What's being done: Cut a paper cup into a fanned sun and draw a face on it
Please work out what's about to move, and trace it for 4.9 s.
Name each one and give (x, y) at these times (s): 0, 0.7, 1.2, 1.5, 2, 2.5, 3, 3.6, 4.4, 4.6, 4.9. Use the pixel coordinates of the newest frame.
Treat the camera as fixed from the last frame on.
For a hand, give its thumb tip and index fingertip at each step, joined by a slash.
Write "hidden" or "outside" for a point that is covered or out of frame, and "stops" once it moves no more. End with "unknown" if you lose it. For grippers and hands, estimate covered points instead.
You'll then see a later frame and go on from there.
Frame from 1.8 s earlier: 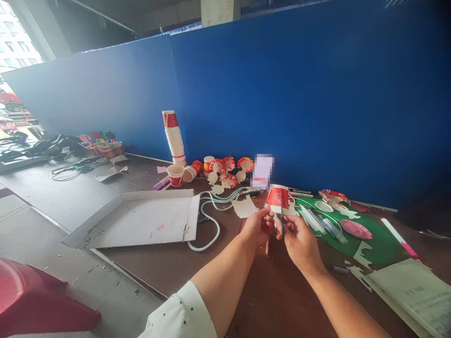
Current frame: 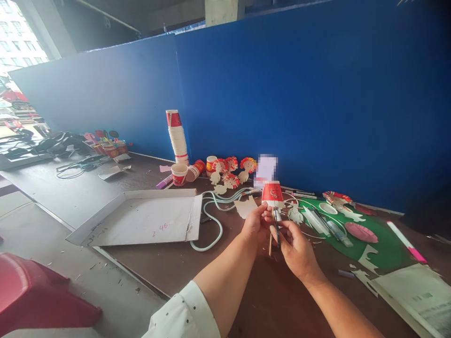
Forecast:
red and white paper cup: (272, 194) (272, 195) (277, 197) (278, 198) (281, 199) (283, 200) (283, 200) (277, 198) (270, 195) stops
dark-handled scissors: (276, 225) (276, 227) (281, 224) (280, 224) (283, 222) (286, 220) (286, 220) (284, 222) (275, 227) stops
left hand: (268, 203)/(267, 205) (268, 203)/(267, 206) (272, 206)/(272, 211) (270, 206)/(272, 212) (274, 208)/(276, 216) (276, 208)/(278, 217) (277, 209)/(279, 217) (271, 206)/(269, 211) (265, 202)/(266, 207) stops
right hand: (272, 230)/(274, 223) (272, 230)/(276, 227) (275, 227)/(279, 222) (274, 227)/(278, 223) (277, 223)/(281, 221) (279, 220)/(282, 218) (278, 221)/(283, 220) (277, 224)/(279, 219) (271, 231)/(273, 224) stops

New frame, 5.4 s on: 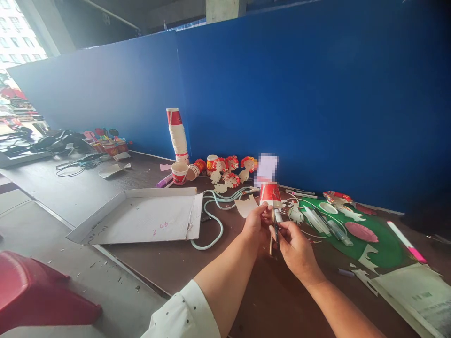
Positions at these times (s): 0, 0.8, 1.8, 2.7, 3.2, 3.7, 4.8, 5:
red and white paper cup: (270, 194) (276, 197) hidden (282, 200) (281, 200) (281, 200) (272, 192) (271, 192)
dark-handled scissors: (276, 227) (280, 226) (285, 221) (286, 220) (287, 221) (288, 221) (279, 226) (279, 226)
right hand: (271, 230)/(275, 226) (273, 227)/(278, 224) (279, 221)/(282, 219) (279, 221)/(283, 220) (280, 222)/(283, 221) (282, 220)/(284, 220) (274, 229)/(277, 222) (273, 229)/(277, 223)

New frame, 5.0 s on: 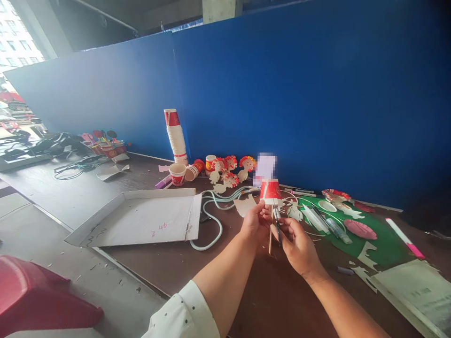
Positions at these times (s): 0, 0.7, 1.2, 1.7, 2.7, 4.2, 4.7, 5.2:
red and white paper cup: (270, 192) (271, 193) (271, 193) (275, 197) (280, 199) (271, 193) stops
left hand: (265, 201)/(264, 203) (266, 202)/(264, 203) (266, 202)/(264, 204) (270, 205)/(270, 210) (274, 207)/(275, 214) (266, 203)/(263, 204) (268, 203)/(269, 206) (267, 202)/(269, 209)

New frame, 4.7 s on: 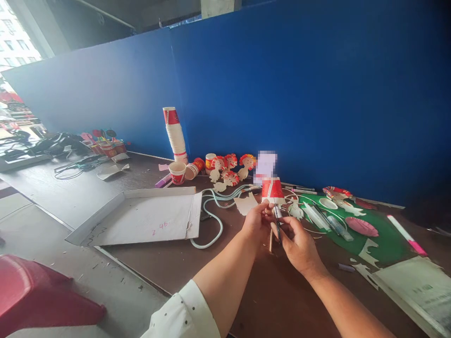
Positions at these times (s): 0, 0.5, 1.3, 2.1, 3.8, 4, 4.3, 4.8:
red and white paper cup: (272, 191) (272, 191) (278, 195) (282, 197) hidden (281, 197) (281, 197) (272, 194)
left hand: (268, 200)/(270, 204) (268, 200)/(269, 206) (273, 205)/(273, 212) (276, 207)/(276, 214) unknown

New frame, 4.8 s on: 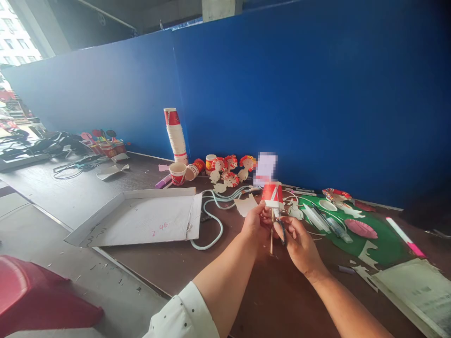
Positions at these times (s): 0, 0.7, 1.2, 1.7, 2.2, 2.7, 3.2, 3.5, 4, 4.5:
red and white paper cup: (272, 195) (270, 193) (270, 193) (269, 193) (270, 194) (275, 196) (274, 196) (274, 195) (279, 198) (281, 199)
left hand: (265, 201)/(263, 205) (265, 200)/(263, 204) (265, 199)/(263, 204) (264, 201)/(264, 204) (265, 200)/(264, 205) (270, 204)/(268, 209) (269, 203)/(268, 208) (269, 203)/(268, 208) (273, 205)/(272, 214) (275, 207)/(276, 216)

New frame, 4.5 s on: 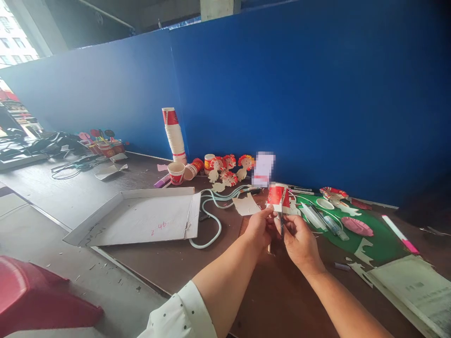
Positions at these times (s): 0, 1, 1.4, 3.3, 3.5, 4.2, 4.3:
red and white paper cup: (278, 198) (281, 199) (274, 196) (266, 193) (270, 195) (271, 196) (274, 198)
dark-handled scissors: (282, 220) (283, 220) (281, 222) (271, 226) (274, 225) (276, 224) (279, 222)
left hand: (273, 206)/(273, 214) (273, 205)/(270, 214) (267, 203)/(263, 207) (263, 198)/(263, 206) (266, 202)/(268, 211) (269, 202)/(271, 212) (271, 202)/(271, 214)
right hand: (275, 220)/(279, 218) (276, 219)/(280, 219) (274, 222)/(277, 217) (269, 228)/(271, 225) (271, 225)/(274, 222) (273, 224)/(276, 222) (274, 222)/(278, 221)

